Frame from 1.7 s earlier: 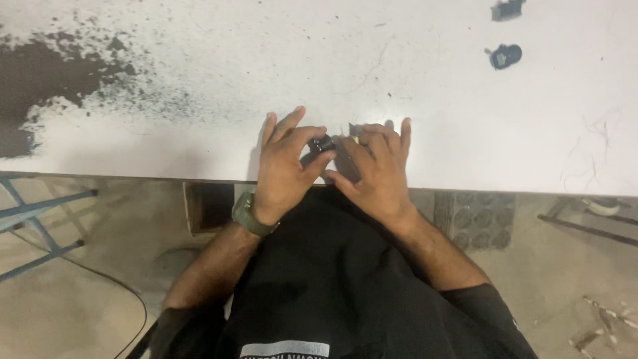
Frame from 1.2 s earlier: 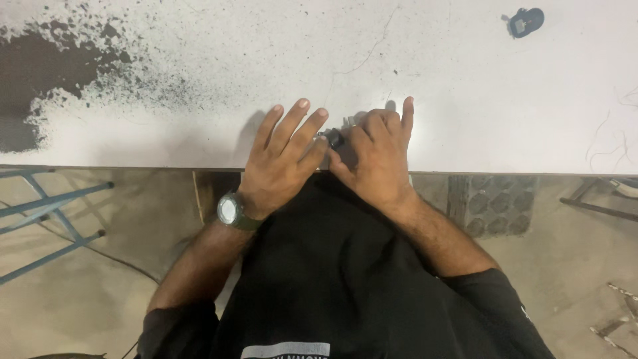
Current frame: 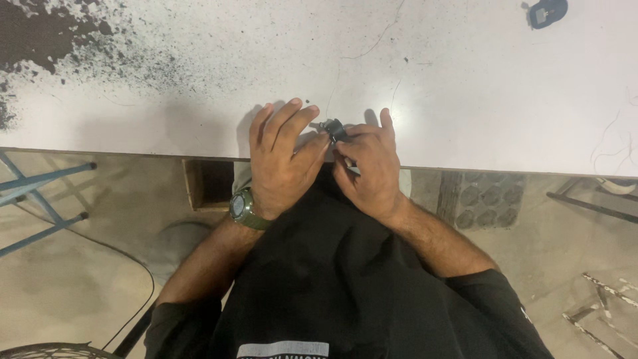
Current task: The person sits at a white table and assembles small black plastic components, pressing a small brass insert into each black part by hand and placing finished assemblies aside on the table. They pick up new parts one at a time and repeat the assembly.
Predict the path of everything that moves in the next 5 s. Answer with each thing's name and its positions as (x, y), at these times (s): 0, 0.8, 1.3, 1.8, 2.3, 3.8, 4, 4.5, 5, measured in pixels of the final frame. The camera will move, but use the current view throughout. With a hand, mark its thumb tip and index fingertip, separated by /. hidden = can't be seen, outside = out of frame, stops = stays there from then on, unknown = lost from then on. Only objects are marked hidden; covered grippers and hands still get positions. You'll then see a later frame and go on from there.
small blade with taped handle: (349, 160) (339, 145) (352, 108) (345, 114) (341, 144) (596, 21) outside outside outside
small black coil bobbin: (547, 12) (547, 12) (547, 12) (547, 12) (547, 12) (544, 17) (523, 13) (473, 4) hidden
left hand: (326, 139)/(321, 139) (315, 141)/(318, 137) (314, 134)/(314, 126) (317, 142)/(318, 136) (314, 139)/(311, 139) (541, 46)/outside (541, 10)/outside (477, 19)/outside outside
right hand: (340, 156)/(341, 147) (340, 150)/(335, 148) (333, 140)/(343, 115) (328, 148)/(339, 128) (340, 153)/(340, 141) (599, 22)/(603, 2) outside outside outside

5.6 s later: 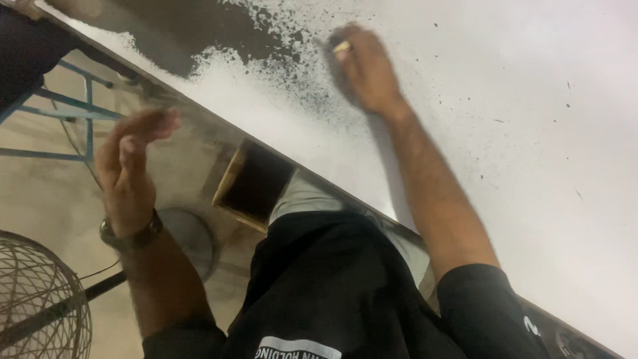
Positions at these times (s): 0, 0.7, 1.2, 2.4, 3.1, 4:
small blade with taped handle: (341, 46) (422, 204) (492, 196) (507, 211) (435, 198) (438, 209)
small black coil bobbin: hidden outside hidden (407, 183) (403, 207) (407, 212)
small black coil bobbin: outside outside outside (419, 146) stops
left hand: (127, 140)/(158, 114) outside outside (417, 198)/(419, 178) (404, 210)/(445, 174) (394, 220)/(400, 212)
right hand: (333, 47)/(327, 36) (411, 212)/(413, 208) (487, 197)/(488, 198) (494, 217)/(502, 210) (403, 224)/(418, 208) (405, 227)/(425, 214)

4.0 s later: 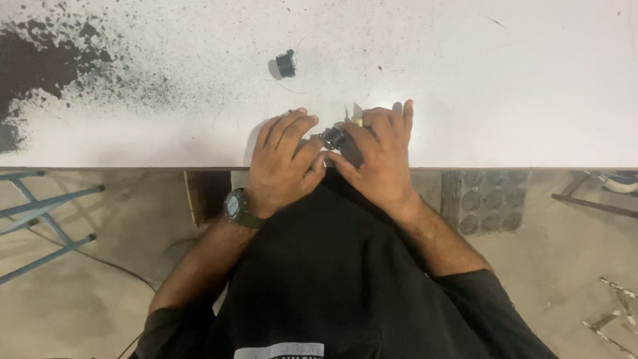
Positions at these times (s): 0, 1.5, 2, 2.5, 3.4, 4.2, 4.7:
small blade with taped handle: (357, 117) (349, 165) (351, 168) (351, 166) (365, 134) (350, 124) (349, 126)
left hand: (319, 154)/(318, 143) (321, 150)/(319, 146) (326, 150)/(324, 150) (322, 146)/(321, 142) (317, 150)/(313, 122) (313, 148)/(313, 144) (315, 144)/(312, 139)
right hand: (336, 154)/(345, 131) (342, 160)/(343, 155) (340, 160)/(341, 153) (341, 159)/(344, 155) (353, 147)/(350, 138) (331, 156)/(342, 140) (332, 158)/(340, 139)

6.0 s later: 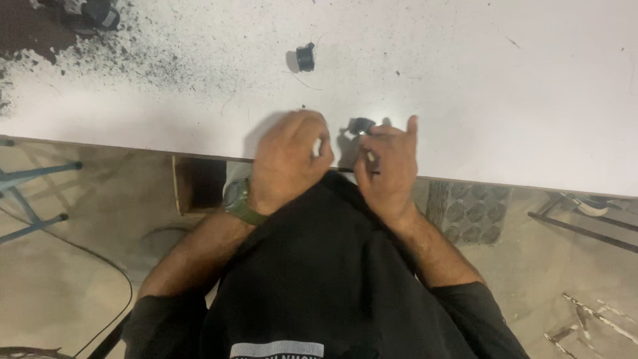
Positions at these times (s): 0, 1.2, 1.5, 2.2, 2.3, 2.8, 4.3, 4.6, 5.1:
small blade with taped handle: (371, 160) (363, 129) (364, 164) (354, 173) (354, 172) (353, 173) (353, 131) (357, 129) (377, 135)
small black coil bobbin: (361, 127) (425, 71) stops
small black coil bobbin: (305, 58) (345, 142) (341, 140) (342, 141) (344, 142) (341, 141) (337, 144) (337, 144) (343, 142)
left hand: (327, 134)/(315, 123) (329, 155)/(329, 149) (326, 155)/(325, 150) (333, 153)/(332, 153) (331, 150)/(328, 150) (328, 150)/(330, 149) (324, 155)/(327, 149) (317, 144)/(315, 142) (327, 150)/(324, 146)
right hand: (366, 146)/(370, 138) (343, 159)/(355, 138) (355, 165)/(360, 154) (344, 165)/(347, 158) (345, 165)/(348, 159) (349, 163)/(348, 162) (335, 161)/(347, 142) (338, 159)/(348, 141) (363, 153)/(358, 141)

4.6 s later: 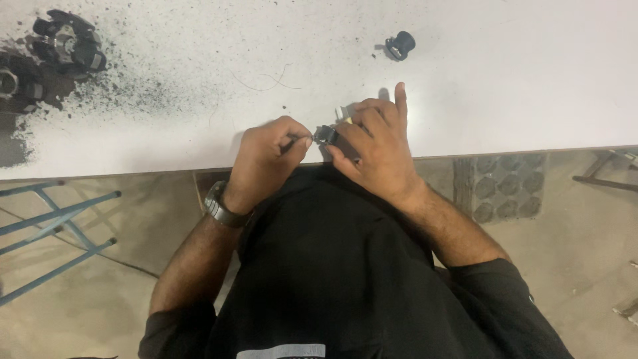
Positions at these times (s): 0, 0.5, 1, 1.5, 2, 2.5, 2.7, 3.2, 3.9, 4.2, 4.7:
small blade with taped handle: (346, 117) (365, 119) (348, 118) (347, 119) (352, 119) (355, 157) (354, 157) outside (332, 121) (353, 101) (347, 106)
small black coil bobbin: (325, 136) (330, 132) (327, 135) (327, 138) (330, 138) (340, 132) (339, 131) outside hidden hidden hidden
round black stator with metal hub: (68, 42) (68, 42) (68, 42) (68, 42) (68, 42) (68, 42) (68, 42) (68, 42) (160, 69) (317, 118) (319, 124)
left hand: (308, 139)/(305, 137) (317, 143)/(312, 139) (319, 150)/(318, 142) (315, 152)/(313, 143) (315, 146)/(309, 142) (331, 143)/(322, 140) (331, 144)/(321, 140) (303, 135)/(300, 130) (185, 102)/(149, 32) (332, 152)/(305, 97) (302, 135)/(291, 135)
right hand: (332, 151)/(338, 130) (356, 140)/(346, 128) (333, 150)/(341, 132) (331, 154)/(340, 134) (338, 152)/(343, 131) (351, 155)/(350, 146) (350, 152)/(346, 144) outside (326, 126)/(327, 118) (355, 109)/(365, 94) (347, 113)/(353, 99)

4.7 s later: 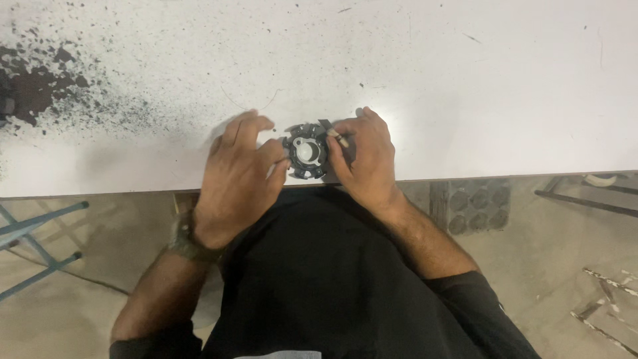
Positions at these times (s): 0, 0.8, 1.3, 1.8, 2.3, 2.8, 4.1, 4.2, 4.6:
small blade with taped handle: (334, 134) (338, 165) (337, 161) (338, 165) (336, 161) (342, 155) (334, 166) (334, 168) (360, 147)
left hand: (289, 160)/(278, 160) (312, 155)/(310, 146) (316, 151)/(311, 148) (314, 150)/(310, 146) (311, 150)/(305, 146) (308, 146)/(303, 134) (301, 154)/(299, 145) (298, 154)/(297, 148) (295, 163)/(293, 156)
right hand: (334, 139)/(340, 128) (332, 163)/(334, 154) (332, 159)/(333, 151) (332, 161)/(331, 155) (335, 159)/(333, 153) (335, 152)/(340, 144) (325, 163)/(329, 157) (325, 165)/(328, 159) (320, 170)/(321, 160)

